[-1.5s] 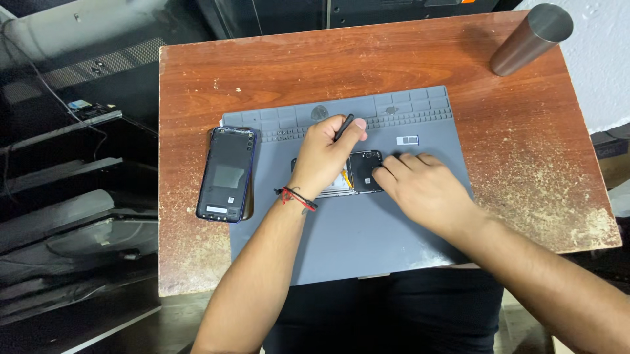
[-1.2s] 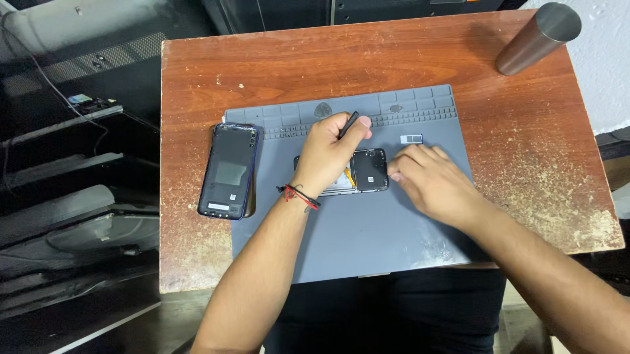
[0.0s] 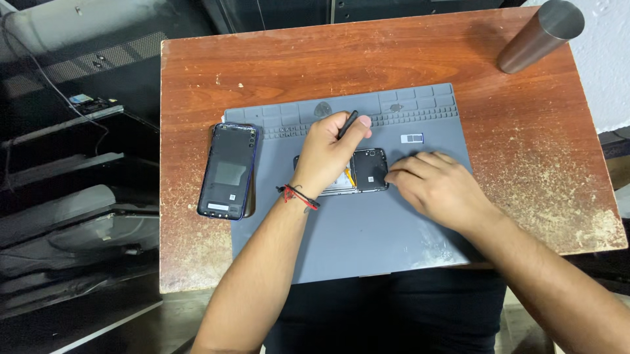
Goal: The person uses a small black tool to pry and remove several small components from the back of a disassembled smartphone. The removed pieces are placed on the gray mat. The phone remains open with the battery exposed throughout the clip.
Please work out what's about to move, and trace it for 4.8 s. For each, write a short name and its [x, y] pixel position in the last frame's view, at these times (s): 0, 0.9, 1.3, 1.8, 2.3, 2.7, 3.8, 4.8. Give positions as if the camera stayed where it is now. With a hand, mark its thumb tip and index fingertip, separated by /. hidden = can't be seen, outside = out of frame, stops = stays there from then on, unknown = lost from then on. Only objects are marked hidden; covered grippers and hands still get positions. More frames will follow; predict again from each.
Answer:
left hand: [365, 123]/[368, 139] [401, 167]/[399, 164] [402, 168]/[400, 163] [400, 168]/[399, 167] [392, 169]/[389, 173] [400, 178]/[398, 163] [398, 175]/[393, 166] [397, 177]/[388, 165]
right hand: [391, 181]/[394, 181] [400, 154]/[403, 150] [404, 153]/[406, 154] [402, 156]/[406, 154] [404, 156]/[405, 160] [397, 164]/[403, 164] [396, 163]/[401, 167] [402, 162]/[403, 166]

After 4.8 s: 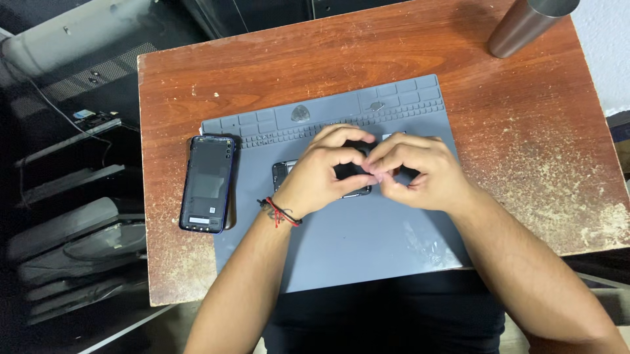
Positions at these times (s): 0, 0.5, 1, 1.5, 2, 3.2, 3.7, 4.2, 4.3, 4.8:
thin black tweezers: hidden hidden hidden [269, 97] [267, 96] [283, 99] [285, 100] [348, 130] hidden hidden
small black screwdriver: [405, 175] [405, 174] [417, 152] [378, 137] hidden hidden hidden [395, 131] [395, 145] [405, 153]
left hand: [373, 182]/[362, 171] [372, 182]/[366, 174] [367, 155]/[360, 149] [280, 102]/[280, 89] [279, 100]/[276, 88] [295, 105]/[294, 92] [294, 107]/[294, 93] [349, 140]/[353, 131] [364, 153]/[367, 147] [368, 160]/[369, 158]
right hand: [372, 169]/[372, 173] [367, 171]/[371, 175] [381, 146]/[381, 143] [366, 140]/[365, 130] [342, 124]/[347, 124] [371, 171]/[381, 170] [368, 164]/[378, 167] [368, 132]/[362, 116] [367, 145]/[360, 120] [365, 151]/[368, 147]

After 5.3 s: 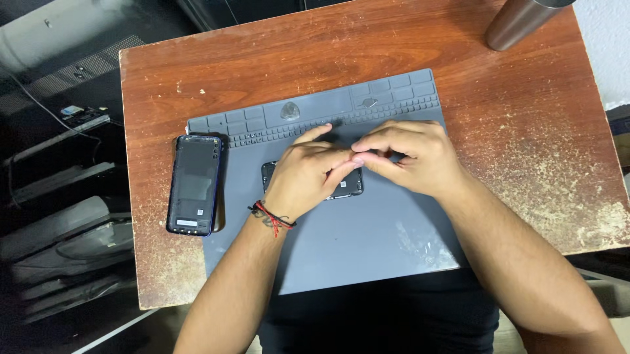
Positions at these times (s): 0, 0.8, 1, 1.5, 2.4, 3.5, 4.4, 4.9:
small black screwdriver: [396, 156] [395, 161] [394, 159] [389, 164] [392, 159] [390, 163] [369, 134] [363, 139]
left hand: [357, 164]/[358, 161] [355, 165]/[359, 161] [358, 167]/[360, 162] [356, 169]/[354, 166] [359, 165]/[352, 157] [359, 165]/[352, 159] [240, 117]/[253, 113] [233, 115]/[242, 113]
right hand: [355, 152]/[357, 150] [358, 154]/[354, 158] [353, 156]/[355, 160] [350, 158]/[352, 162] [352, 159]/[358, 158] [352, 156]/[356, 162] [353, 129]/[352, 125] [321, 128]/[328, 131]

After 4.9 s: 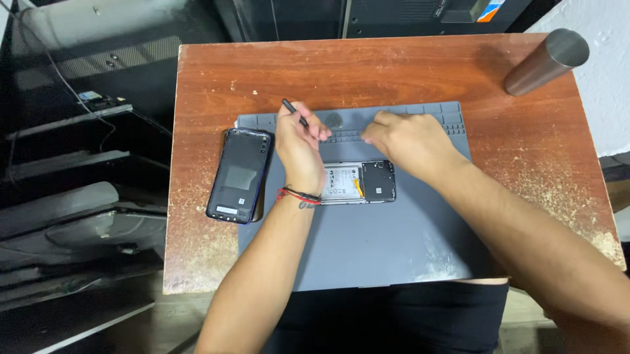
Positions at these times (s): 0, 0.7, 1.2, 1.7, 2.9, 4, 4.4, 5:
thin black tweezers: [297, 114] [313, 116] [320, 117] [324, 116] [326, 115] hidden hidden hidden
small black screwdriver: [409, 150] [399, 155] hidden hidden [402, 186] [440, 167] stops
left hand: [296, 113]/[306, 113] [311, 113]/[321, 114] [319, 113]/[329, 115] [325, 115]/[335, 120] [326, 115]/[337, 121] [404, 172]/[396, 167] stops
right hand: [370, 137]/[374, 141] [388, 157]/[396, 159] [391, 170]/[402, 177] [389, 173]/[400, 181] [394, 188]/[389, 177] [404, 159]/[405, 156] stops

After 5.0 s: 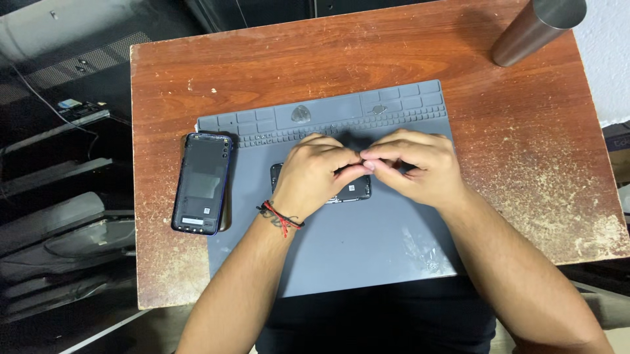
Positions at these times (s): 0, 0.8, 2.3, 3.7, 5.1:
thin black tweezers: hidden hidden hidden [253, 110] [314, 133]
small black screwdriver: [404, 167] [399, 164] [401, 170] hidden [388, 127]
left hand: [368, 169]/[359, 164] [368, 175]/[358, 153] [365, 174]/[360, 167] [258, 115]/[275, 110] [324, 131]/[326, 124]
right hand: [364, 156]/[364, 157] [362, 162]/[366, 158] [361, 167]/[360, 164] [338, 135]/[340, 133] [374, 126]/[373, 120]

